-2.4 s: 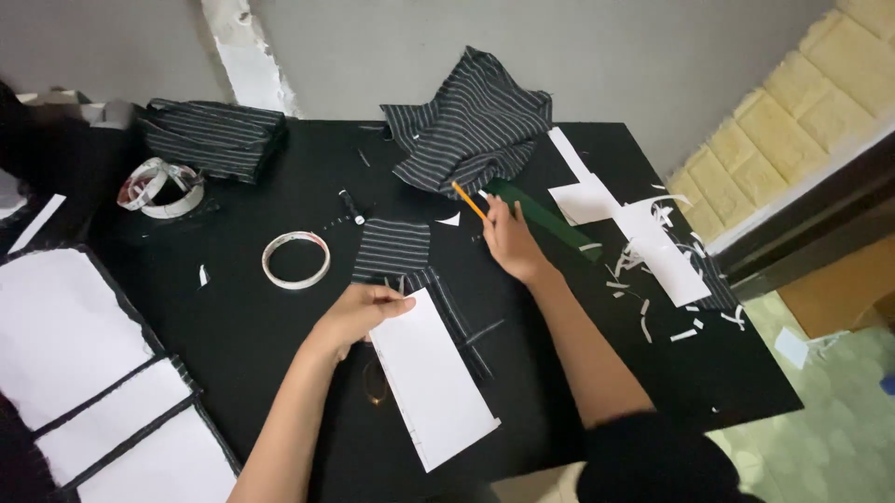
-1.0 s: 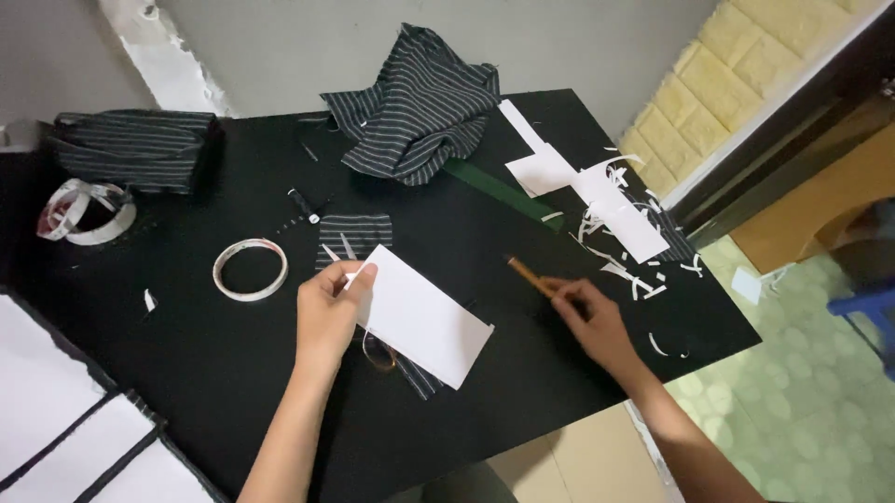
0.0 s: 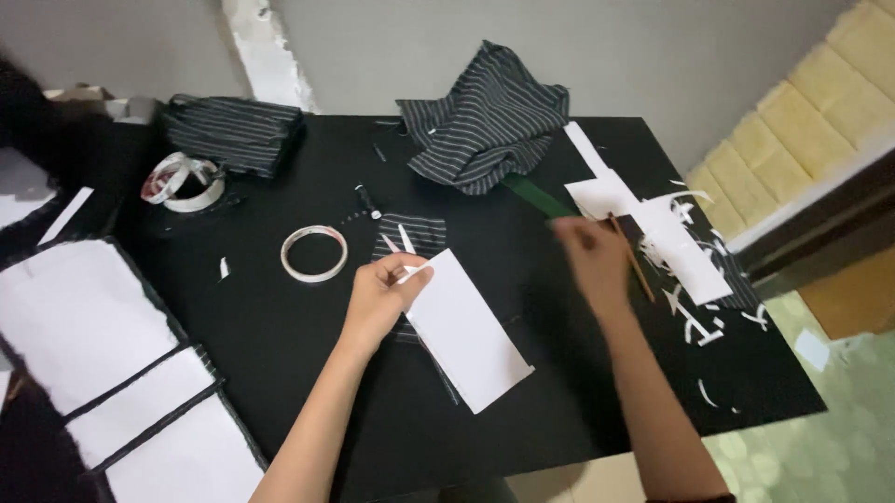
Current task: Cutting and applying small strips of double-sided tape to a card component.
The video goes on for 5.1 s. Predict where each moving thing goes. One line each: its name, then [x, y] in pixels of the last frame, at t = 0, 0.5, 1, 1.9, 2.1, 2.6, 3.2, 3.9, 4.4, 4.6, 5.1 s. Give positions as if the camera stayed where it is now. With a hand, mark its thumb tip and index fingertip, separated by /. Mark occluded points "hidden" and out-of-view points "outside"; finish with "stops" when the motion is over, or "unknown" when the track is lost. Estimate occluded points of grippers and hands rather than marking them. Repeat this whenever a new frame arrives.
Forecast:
white rectangular card: [463, 331] [483, 302] [473, 297] [409, 273] [439, 270] [477, 288] [462, 285] [465, 290] [458, 298] stops
scissors with dark handles: [403, 254] [403, 254] [403, 254] [486, 257] [506, 223] [542, 223] stops
left hand: [428, 276]/[430, 268] [408, 265]/[416, 257] [452, 278]/[442, 255] [339, 225]/[340, 217] [372, 238]/[368, 228] [444, 272]/[439, 259] [443, 270]/[446, 264] stops
right hand: [553, 224]/[557, 227] [474, 243]/[470, 240] [450, 255]/[449, 256] [470, 287]/[475, 283] [520, 253]/[534, 245] [449, 256]/[445, 253] [439, 264]/[439, 261] [449, 258]/[446, 259] [445, 268]/[441, 266] stops

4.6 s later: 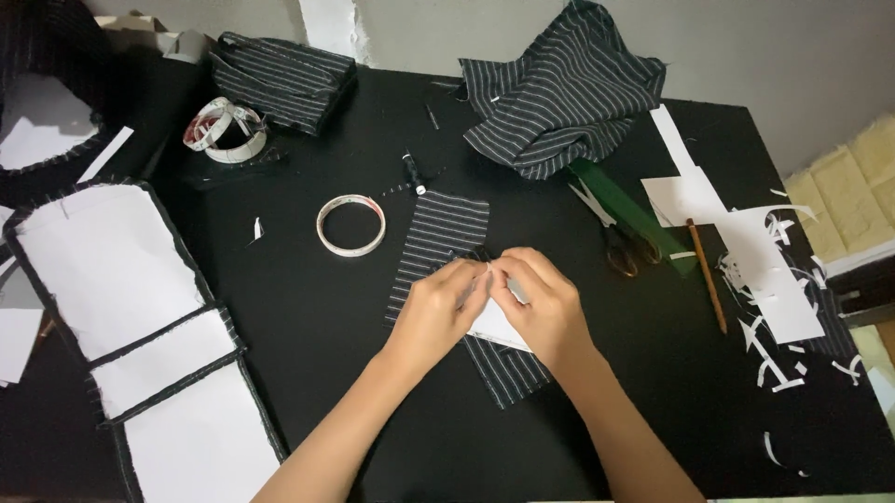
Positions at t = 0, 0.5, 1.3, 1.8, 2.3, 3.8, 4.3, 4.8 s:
white rectangular card: [503, 310] [510, 311] [510, 313] [516, 313] [508, 282] [504, 287] [509, 291] [508, 267]
left hand: [490, 276]/[498, 272] [487, 275]/[492, 270] [486, 275]/[491, 268] [488, 278]/[492, 270] [448, 250]/[450, 245] [496, 273]/[495, 262] [497, 278]/[501, 272] [464, 258]/[465, 240]
right hand: [495, 269]/[494, 271] [494, 268]/[490, 267] [495, 267]/[489, 269] [512, 261]/[508, 260] [798, 238]/[770, 258] [495, 263]/[494, 264] [504, 261]/[504, 266] [792, 229]/[772, 247]

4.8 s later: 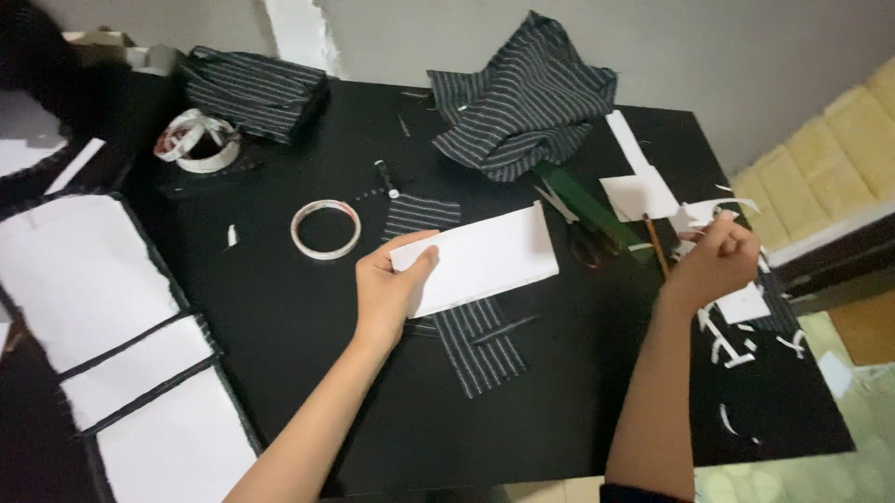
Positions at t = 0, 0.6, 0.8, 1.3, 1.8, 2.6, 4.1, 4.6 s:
white rectangular card: [475, 260] [483, 267] [485, 279] [483, 260] [476, 240] [474, 243] [462, 307] [460, 303]
left hand: [434, 252]/[434, 236] [445, 258]/[445, 240] [450, 275]/[448, 254] [468, 272]/[471, 248] [460, 265]/[473, 253] [436, 247]/[443, 226] [468, 277]/[471, 267] [459, 268]/[467, 264]
right hand: [727, 215]/[712, 233] [599, 210]/[579, 199] [523, 239]/[526, 216] [468, 248]/[471, 246] [473, 256]/[467, 253] [732, 231]/[716, 247] [471, 258]/[469, 256] [466, 261]/[465, 256]

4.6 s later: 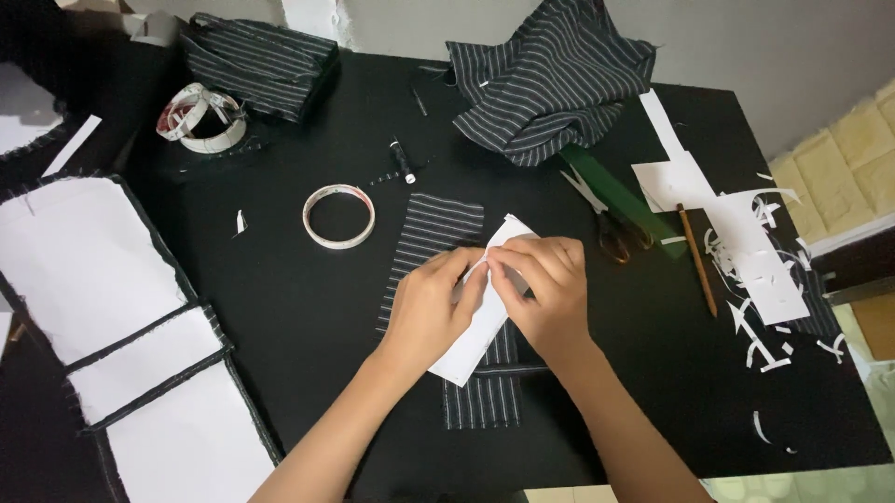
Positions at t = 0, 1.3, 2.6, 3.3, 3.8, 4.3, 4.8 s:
white rectangular card: [484, 303] [494, 298] [490, 327] [477, 323] [468, 328] [469, 322] [457, 328]
left hand: [484, 265]/[492, 260] [475, 259]/[475, 225] [472, 255]/[479, 236] [377, 201]/[389, 231] [478, 260]/[474, 262] stops
right hand: [490, 256]/[491, 252] [772, 253]/[765, 239] [509, 236]/[514, 224] [501, 251]/[494, 249] [485, 267]/[479, 256] [483, 265]/[477, 253] [475, 270]/[469, 254]

